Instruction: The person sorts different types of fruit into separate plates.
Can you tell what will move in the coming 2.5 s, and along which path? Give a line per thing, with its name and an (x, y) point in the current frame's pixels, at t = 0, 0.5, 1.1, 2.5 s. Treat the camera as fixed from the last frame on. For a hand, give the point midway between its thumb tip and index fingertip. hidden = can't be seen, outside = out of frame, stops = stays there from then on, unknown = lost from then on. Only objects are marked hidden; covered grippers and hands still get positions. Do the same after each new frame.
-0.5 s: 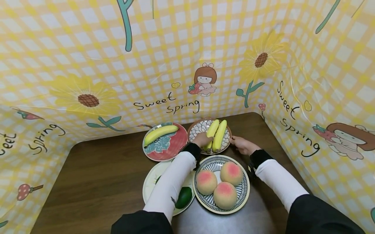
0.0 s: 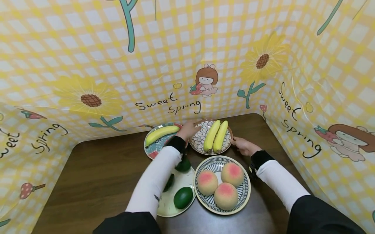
left hand: (193, 124) (152, 132) (155, 135) unknown

